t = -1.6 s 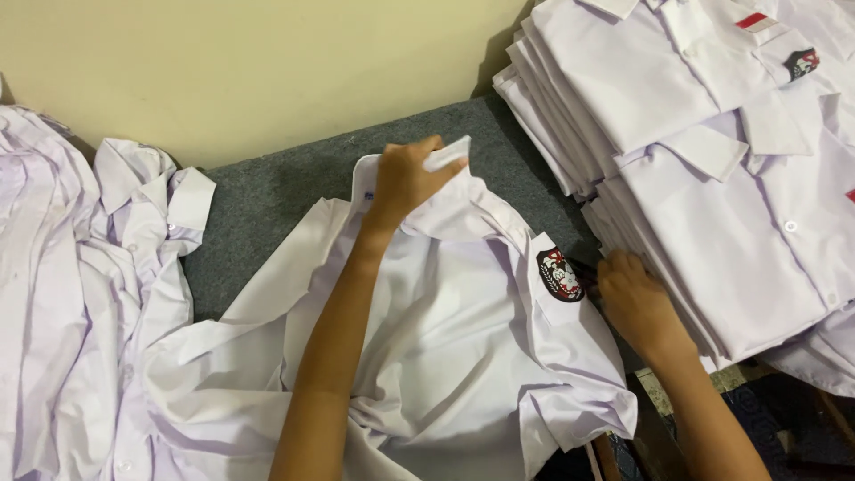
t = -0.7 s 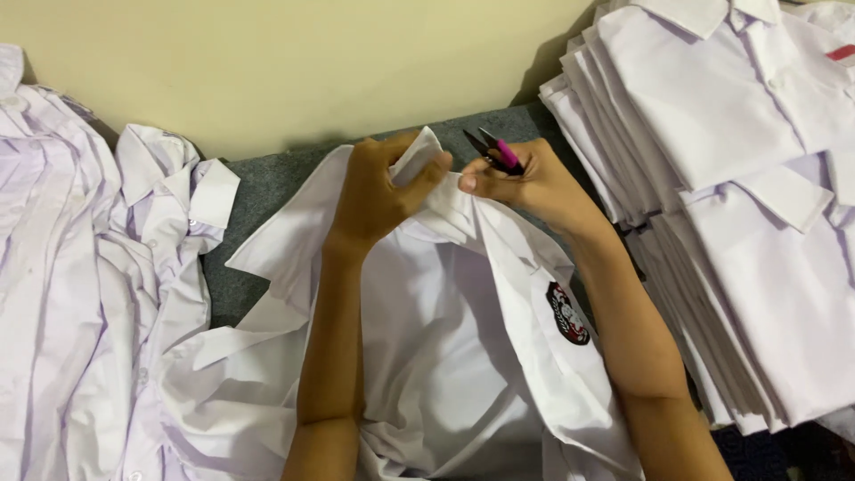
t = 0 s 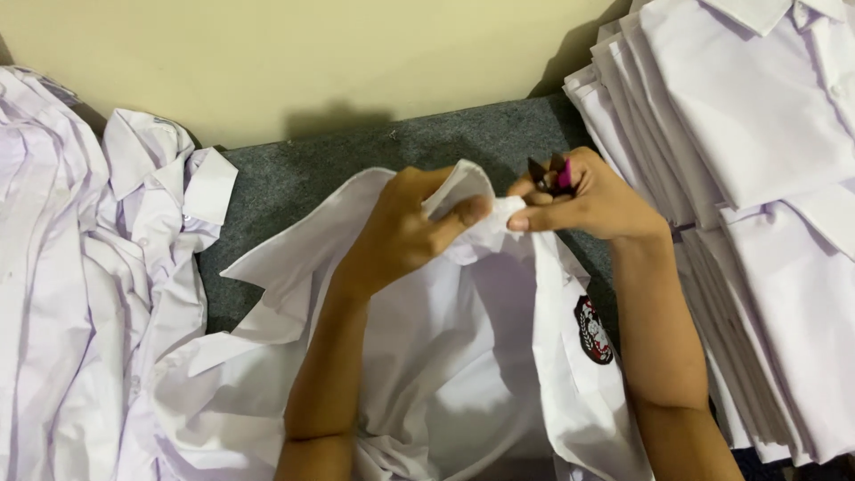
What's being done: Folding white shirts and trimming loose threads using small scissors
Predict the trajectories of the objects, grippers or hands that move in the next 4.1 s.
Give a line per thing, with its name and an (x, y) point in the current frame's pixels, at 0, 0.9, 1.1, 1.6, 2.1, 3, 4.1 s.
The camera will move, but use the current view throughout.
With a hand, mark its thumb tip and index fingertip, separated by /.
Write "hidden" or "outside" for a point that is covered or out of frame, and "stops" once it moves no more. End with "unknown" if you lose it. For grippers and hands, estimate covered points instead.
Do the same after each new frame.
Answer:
white shirt with badge: (427, 341) (431, 347) (432, 348) (434, 343) (416, 353) (421, 375) (449, 381)
black and pink thread snips: (552, 178) (564, 196) (567, 195) (576, 202) (536, 219) (661, 289) (681, 364)
left hand: (489, 208)/(457, 225) (512, 229)/(486, 256) (511, 226)/(490, 248) (492, 182)/(475, 206) (415, 155)/(398, 179) (549, 289)/(538, 292) (609, 353)/(603, 353)
right hand: (511, 233)/(524, 219) (512, 245)/(554, 235) (518, 241)/(547, 227) (531, 249)/(574, 220) (496, 283)/(528, 246) (582, 307)/(639, 313) (598, 362)/(609, 353)

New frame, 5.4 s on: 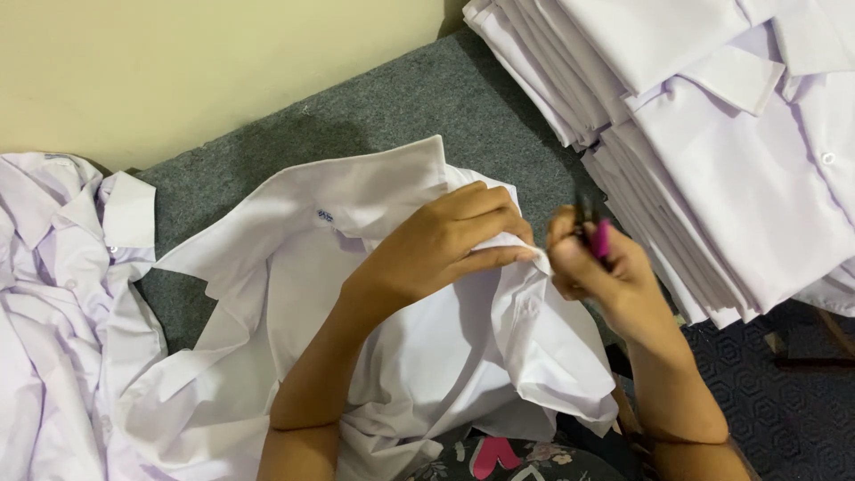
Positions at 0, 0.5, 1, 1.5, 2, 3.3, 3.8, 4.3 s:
black and pink thread snips: (593, 234) (577, 315) (566, 302) (563, 300) (567, 309) (579, 277) (579, 277) (588, 270)
right hand: (556, 242)/(551, 244) (592, 282)/(566, 336) (585, 268)/(569, 328) (579, 264)/(569, 327) (585, 286)/(569, 334) (560, 283)/(548, 261) (556, 282)/(548, 261) (567, 270)/(560, 252)

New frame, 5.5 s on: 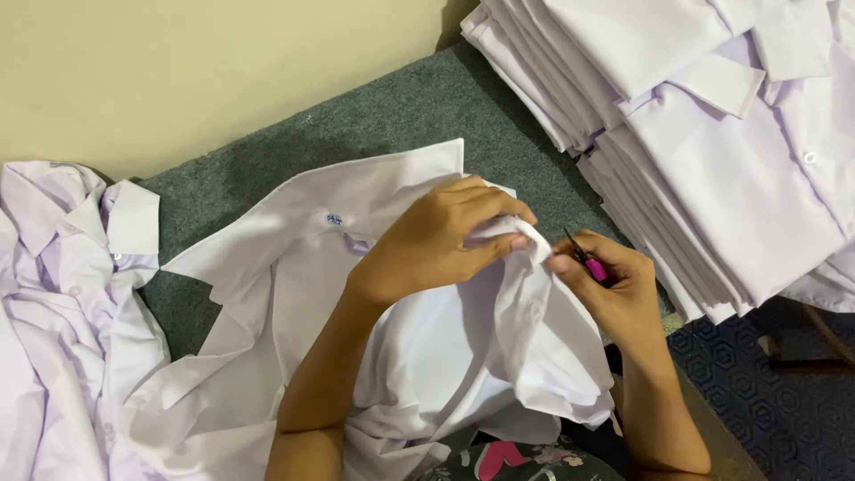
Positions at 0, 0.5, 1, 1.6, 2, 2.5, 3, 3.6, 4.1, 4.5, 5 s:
black and pink thread snips: (588, 259) (583, 252) (572, 258) (584, 236) (577, 242) (572, 245) (566, 243) (564, 243) (563, 245) (595, 231) (634, 261)
left hand: (527, 247)/(526, 227) (516, 240)/(515, 254) (523, 237)/(495, 256) (523, 236)/(517, 226) (518, 236)/(515, 228) (515, 236)/(515, 233) (517, 234)/(517, 231) (519, 236)/(517, 234) (519, 237)/(516, 236) (518, 232)/(519, 221) (452, 189)/(473, 179)
right hand: (548, 262)/(549, 261) (562, 275)/(555, 239) (516, 258)/(519, 249) (530, 233)/(537, 237) (581, 250)/(548, 226) (543, 254)/(551, 241) (542, 243)/(551, 235) (536, 244)/(545, 239) (535, 241)/(546, 242) (610, 227)/(575, 244) (561, 270)/(607, 272)

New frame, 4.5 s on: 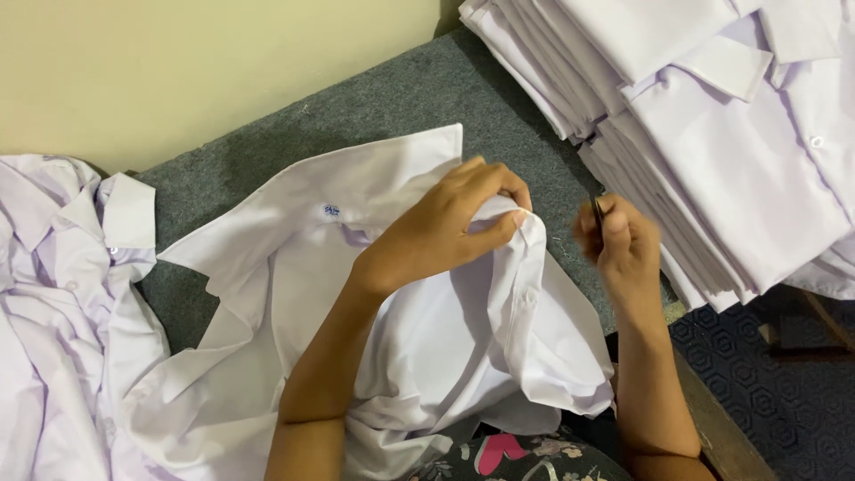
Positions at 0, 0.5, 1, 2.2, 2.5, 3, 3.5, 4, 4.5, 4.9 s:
white shirt with badge: (394, 323) (405, 309) (397, 325) (396, 324) (421, 320) (410, 359) (415, 354) stops
black and pink thread snips: (598, 218) (639, 249) (616, 202) (596, 319) (745, 180) (626, 260) (573, 295) (573, 294) (571, 286) (571, 286)
left hand: (521, 219)/(522, 208) (453, 175)/(474, 165) (510, 215)/(491, 219) (363, 106)/(354, 109) (309, 143)/(298, 170) (515, 218)/(509, 211) (527, 234)/(516, 206) (525, 234)/(513, 212) (529, 237)/(515, 217) (537, 236)/(521, 216)
right hand: (615, 214)/(578, 231) (564, 259)/(611, 260) (543, 249)/(608, 217) (592, 342)/(577, 317) (716, 197)/(730, 192) (590, 257)/(584, 278) (591, 257)/(548, 294) stops

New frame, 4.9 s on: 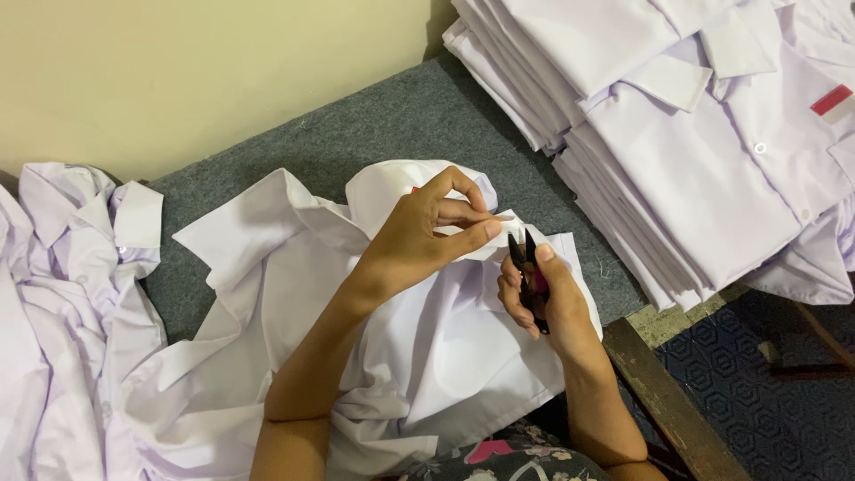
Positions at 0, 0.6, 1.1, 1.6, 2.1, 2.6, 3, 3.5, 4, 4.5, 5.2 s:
black and pink thread snips: (530, 277) (520, 273) (514, 262) (520, 279) (535, 270) (541, 270) (567, 270) (561, 266) (555, 255) (578, 246) (557, 239)
left hand: (490, 226)/(478, 209) (492, 226)/(491, 204) (496, 229)/(495, 208) (500, 237)/(499, 212) (507, 245)/(498, 206) (501, 245)/(495, 211) (496, 236)/(497, 210) (510, 247)/(525, 228) (504, 250)/(508, 240) (502, 239)/(508, 233) (494, 242)/(491, 227)
right hand: (545, 244)/(510, 281) (530, 257)/(506, 291) (518, 265)/(508, 281) (537, 267)/(504, 291) (549, 249)/(541, 286) (550, 251)/(549, 287) (512, 267)/(536, 233) (520, 238)/(529, 235) (525, 238)/(530, 233) (535, 230)/(540, 219) (514, 236)/(522, 221)

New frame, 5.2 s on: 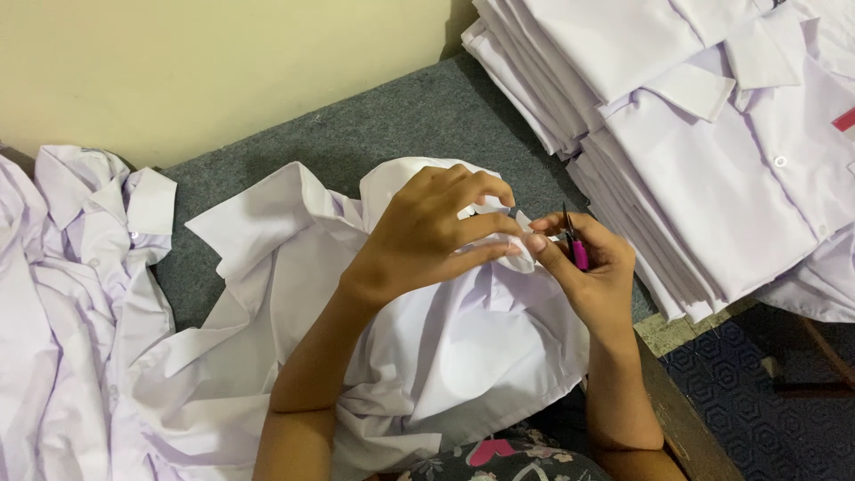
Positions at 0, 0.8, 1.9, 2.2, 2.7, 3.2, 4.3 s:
white shirt with badge: (390, 331) (391, 332) (395, 325) (396, 327) (396, 324) (400, 323) (403, 319)
black and pink thread snips: (574, 243) (588, 224) (577, 228) (568, 227) (579, 206) (595, 226) (572, 248)
left hand: (512, 243)/(511, 228) (519, 236)/(529, 227) (527, 233)/(527, 212) (521, 232)/(525, 226) (531, 221)/(532, 204) (526, 214)/(522, 202) (537, 249)/(535, 232)
right hand: (530, 239)/(539, 223) (550, 224)/(549, 222) (534, 219)/(543, 220) (533, 221)/(538, 222) (542, 198)/(548, 201) (595, 229)/(564, 213) (558, 256)/(557, 260)

